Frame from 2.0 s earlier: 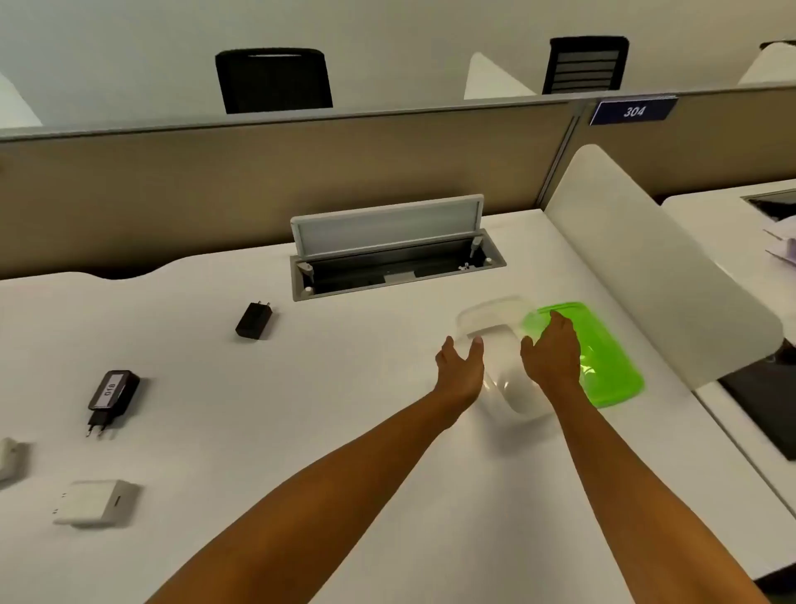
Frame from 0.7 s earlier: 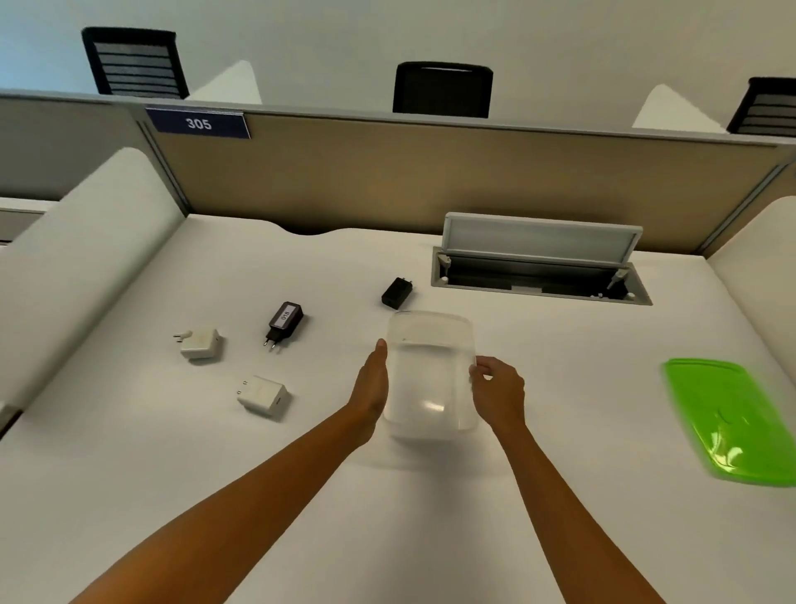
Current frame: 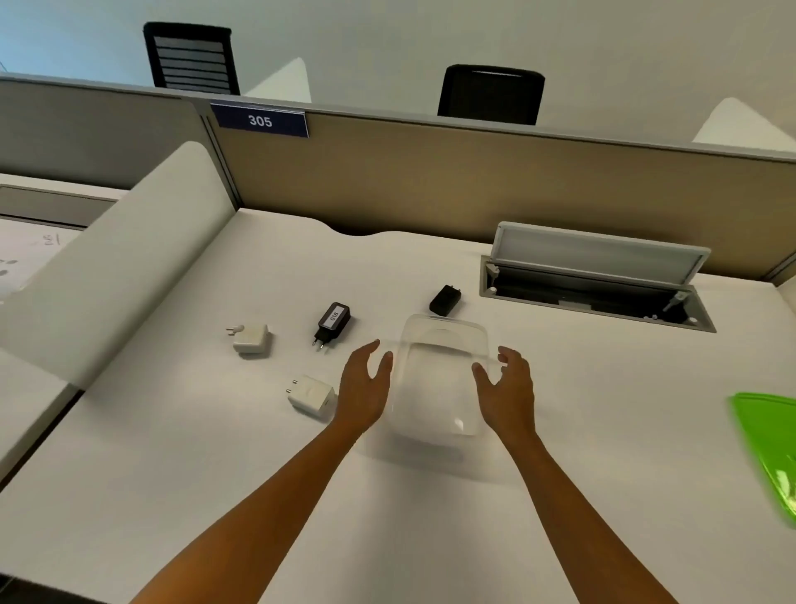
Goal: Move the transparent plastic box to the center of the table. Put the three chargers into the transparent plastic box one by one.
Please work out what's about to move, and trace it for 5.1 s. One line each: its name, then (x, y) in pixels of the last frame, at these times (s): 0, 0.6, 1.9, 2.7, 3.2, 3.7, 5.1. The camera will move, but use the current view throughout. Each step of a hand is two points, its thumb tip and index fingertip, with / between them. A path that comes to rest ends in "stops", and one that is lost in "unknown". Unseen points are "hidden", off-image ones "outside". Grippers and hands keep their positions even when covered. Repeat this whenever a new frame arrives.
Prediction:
white rectangular charger: (311, 395) (321, 402) (449, 412) (436, 413) stops
small black charger: (445, 300) (445, 300) (445, 300) (445, 300) (440, 296) (435, 320) hidden
left hand: (386, 355)/(376, 343) (312, 414)/(332, 382) (439, 404)/(445, 397) (352, 387)/(344, 362) (352, 386)/(342, 360) (351, 385)/(340, 360) (349, 382)/(333, 361)
right hand: (477, 365)/(499, 349) (470, 358)/(491, 341) (488, 382)/(492, 371) (467, 286)/(475, 285) (425, 301)/(453, 290) (435, 335)/(426, 310) (351, 327)/(322, 310)

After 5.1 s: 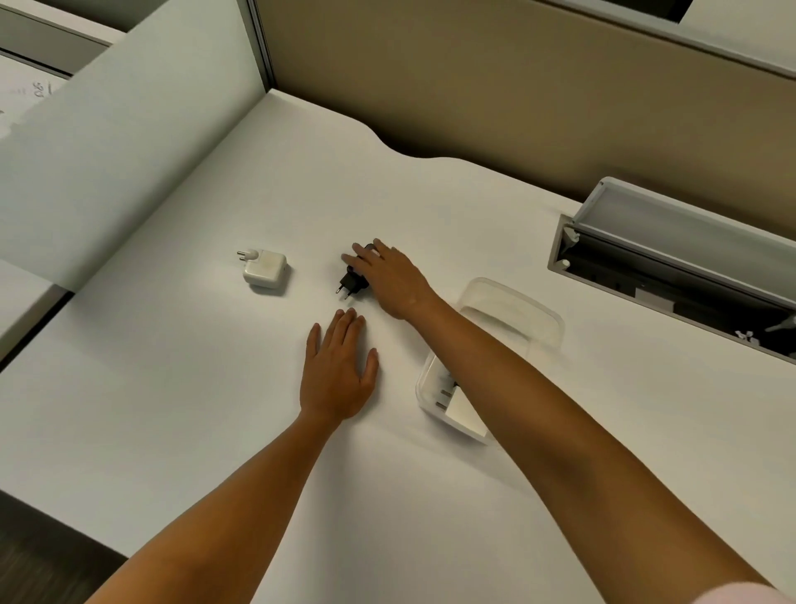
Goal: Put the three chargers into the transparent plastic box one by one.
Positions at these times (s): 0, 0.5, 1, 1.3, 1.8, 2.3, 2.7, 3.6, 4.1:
black charger with white label: (358, 274) (411, 262) (493, 344) (481, 352) (497, 356) stops
white rounded square charger: (265, 268) (265, 268) (265, 268) (265, 268) (265, 268) (285, 273) (300, 277) (517, 332) (514, 330)
left hand: (373, 348)/(358, 317) (373, 349)/(356, 317) (372, 350)/(357, 319) (372, 350)/(357, 319) (369, 351)/(359, 320) (277, 306)/(273, 253) (285, 303)/(286, 264) (500, 346)/(519, 309) (497, 340)/(507, 315)
right hand: (386, 280)/(355, 251) (415, 276)/(412, 250) (499, 358)/(501, 329) (500, 367)/(496, 340) (534, 340)/(531, 324) (560, 395)/(565, 382) (549, 402)/(556, 387) stops

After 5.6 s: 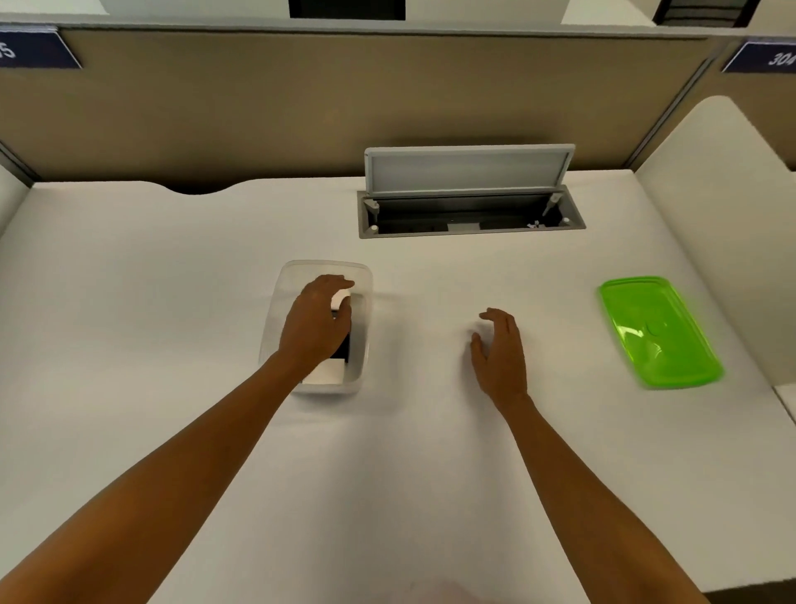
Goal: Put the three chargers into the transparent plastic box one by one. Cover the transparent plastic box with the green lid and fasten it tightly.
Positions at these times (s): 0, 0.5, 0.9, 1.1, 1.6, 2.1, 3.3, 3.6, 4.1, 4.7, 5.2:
transparent plastic box: (317, 326) (317, 326) (317, 326) (317, 326) (324, 332) (330, 332) (328, 334) (330, 336) (330, 336) (329, 336) (337, 328)
green plastic lid: (659, 331) (659, 331) (597, 333) (536, 308) (397, 255) (351, 340) (336, 335) (337, 336) (337, 336) (335, 335) (342, 323)
left hand: (348, 299)/(350, 283) (373, 304)/(377, 289) (335, 309)/(336, 292) (288, 313)/(278, 283) (276, 327)/(272, 305) (271, 324)/(274, 308) (275, 274)/(273, 306) (277, 276)/(275, 307) (277, 274)/(280, 307) (278, 273)/(280, 306) (262, 299)/(280, 329)
right hand: (484, 333)/(490, 316) (583, 340)/(599, 328) (568, 347)/(554, 325) (532, 336)/(510, 303) (458, 259)/(447, 244) (398, 322)/(391, 306) (366, 294)/(377, 298) (362, 270)/(372, 295) (359, 259)/(373, 287) (361, 260)/(375, 289) (415, 293)/(404, 316)

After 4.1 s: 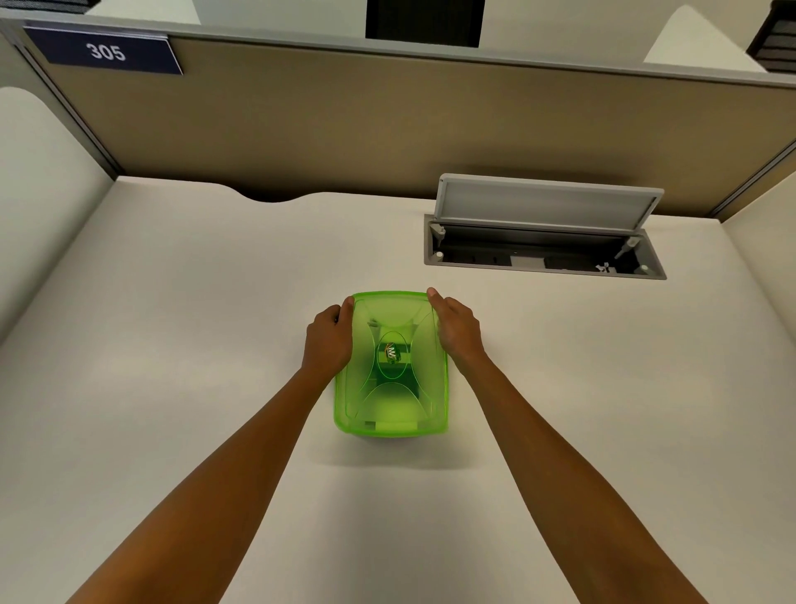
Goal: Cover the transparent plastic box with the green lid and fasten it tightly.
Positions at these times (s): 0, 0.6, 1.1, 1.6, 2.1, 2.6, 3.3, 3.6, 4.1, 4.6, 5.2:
transparent plastic box: (392, 367) (391, 369) (401, 365) (421, 369) (423, 367) (423, 362) (423, 351) (425, 352) (425, 356) (427, 356) (438, 308)
green plastic lid: (392, 364) (391, 365) (401, 358) (421, 361) (422, 359) (422, 357) (422, 347) (424, 348) (424, 350) (426, 351) (436, 303)
left hand: (347, 298)/(345, 331) (348, 297)/(346, 331) (331, 323)/(344, 355) (340, 364)/(350, 402) (342, 344)/(341, 392) (357, 325)/(345, 359) (366, 293)/(350, 332) (378, 302)/(374, 298) (401, 317)/(404, 303) (368, 314)/(354, 312) (369, 280)/(371, 281)
right hand: (431, 291)/(442, 322) (433, 293)/(446, 326) (488, 335)/(471, 356) (506, 352)/(485, 378) (509, 353)/(489, 364) (492, 326)/(488, 356) (485, 306)/(493, 341) (485, 312)/(482, 308) (458, 324)/(437, 301) (475, 324)/(491, 316) (500, 283)/(494, 277)

